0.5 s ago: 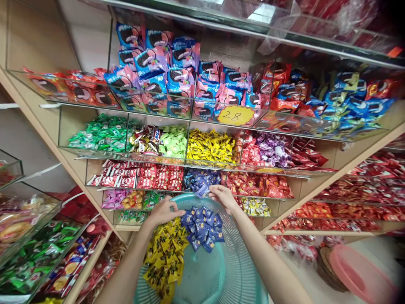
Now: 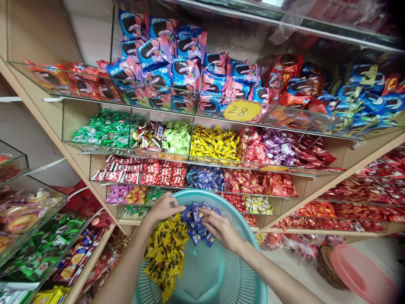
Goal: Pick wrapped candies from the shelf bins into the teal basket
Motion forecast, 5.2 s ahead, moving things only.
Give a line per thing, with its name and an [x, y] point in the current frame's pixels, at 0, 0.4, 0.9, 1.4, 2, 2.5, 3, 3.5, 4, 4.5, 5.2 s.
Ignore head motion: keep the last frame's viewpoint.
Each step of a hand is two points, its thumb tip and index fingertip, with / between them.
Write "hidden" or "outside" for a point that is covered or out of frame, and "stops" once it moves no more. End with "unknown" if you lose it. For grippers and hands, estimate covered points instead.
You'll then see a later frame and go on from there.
blue wrapped candy: hidden hidden hidden hidden [199, 173] [187, 205] [185, 209] [186, 207] [184, 206] [179, 207] [180, 209]
left hand: [185, 208]/[177, 211] [187, 208]/[179, 211] [185, 207]/[177, 211] [184, 208]/[175, 212] [182, 208]/[173, 212] [179, 199]/[176, 209] [179, 207]/[177, 210] stops
right hand: [206, 223]/[201, 224] [200, 237]/[198, 239] [192, 243]/[194, 244] [201, 176]/[202, 178] [196, 169]/[199, 172] [190, 208]/[194, 215] [188, 211]/[192, 219] [191, 210]/[195, 218] [193, 216]/[188, 204] [188, 214]/[186, 212] [189, 214]/[185, 214]

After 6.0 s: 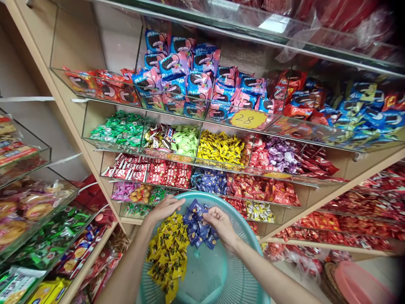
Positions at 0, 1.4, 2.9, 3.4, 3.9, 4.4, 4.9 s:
teal plastic basket: [202, 258] [202, 257] [201, 246] [202, 247] [205, 252] [207, 254] [208, 256]
blue wrapped candy: hidden hidden hidden [215, 179] [203, 193] [211, 202] [214, 199]
left hand: [184, 200]/[179, 212] [185, 200]/[179, 211] [181, 199]/[175, 211] [183, 197]/[176, 210] [188, 198]/[181, 209] [193, 199]/[184, 210] [196, 199]/[186, 210]
right hand: [204, 214]/[208, 216] [193, 212]/[187, 214] [205, 179]/[205, 175] [214, 176]/[213, 179] [209, 194]/[208, 195] [212, 201]/[211, 198] [219, 200]/[219, 189]

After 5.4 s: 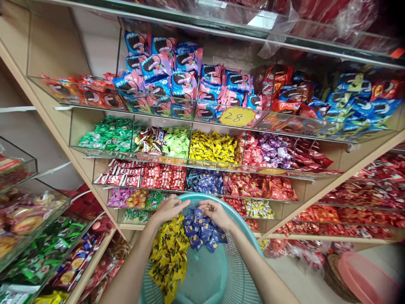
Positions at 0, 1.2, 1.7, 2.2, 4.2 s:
teal plastic basket: [204, 260] [199, 253] [201, 256] [202, 258] [199, 253]
left hand: [189, 201]/[180, 213] [178, 204]/[172, 215] [180, 202]/[173, 215] [183, 202]/[176, 214] [177, 203]/[171, 215]

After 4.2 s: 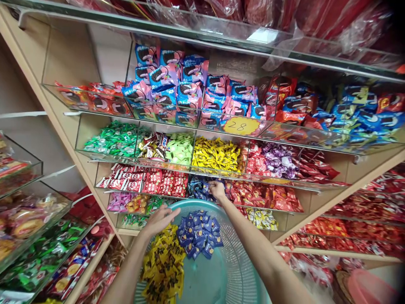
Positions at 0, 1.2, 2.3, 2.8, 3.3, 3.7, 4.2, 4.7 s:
blue wrapped candy: hidden [212, 209] [216, 226] hidden hidden hidden hidden hidden
right hand: [209, 186]/[206, 184] [217, 207]/[216, 206] [221, 228]/[219, 222] [222, 215]/[220, 214] [205, 188]/[207, 194] [205, 185]/[207, 192] [211, 192]/[213, 196] [221, 212]/[223, 216]

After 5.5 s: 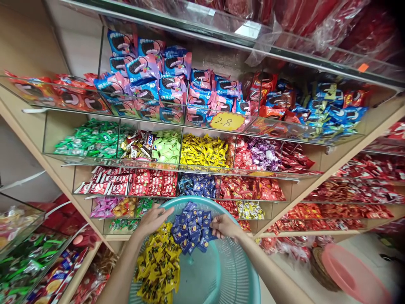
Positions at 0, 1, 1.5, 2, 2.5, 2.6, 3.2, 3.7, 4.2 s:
blue wrapped candy: hidden hidden [209, 188] [203, 197] [204, 204] [203, 205] [201, 209] [185, 219] [180, 222]
left hand: [172, 209]/[164, 222] [173, 209]/[165, 223] [173, 209]/[166, 221] [174, 208]/[167, 221] [174, 207]/[167, 221] [174, 207]/[168, 221] [175, 207]/[169, 221] [175, 221]/[174, 218] [175, 221]/[173, 221]
right hand: [207, 224]/[213, 231] [204, 185]/[208, 179] [207, 190]/[211, 180] [210, 198]/[209, 198] [208, 203]/[209, 200] [206, 204]/[207, 202] [207, 206]/[206, 205] [190, 218]/[192, 217] [186, 216]/[185, 221]

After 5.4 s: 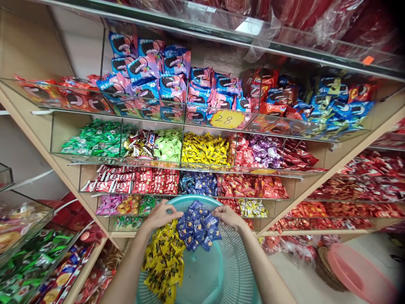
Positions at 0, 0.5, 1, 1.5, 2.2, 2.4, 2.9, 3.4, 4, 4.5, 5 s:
right hand: [211, 212]/[218, 217] [212, 210]/[217, 217] [219, 202]/[219, 207] [210, 186]/[207, 184] [209, 186]/[208, 184] [209, 186]/[208, 183] [209, 182]/[207, 182] [215, 188]/[211, 188] [208, 197]/[208, 200] [208, 200]/[209, 202] [215, 192]/[213, 194]

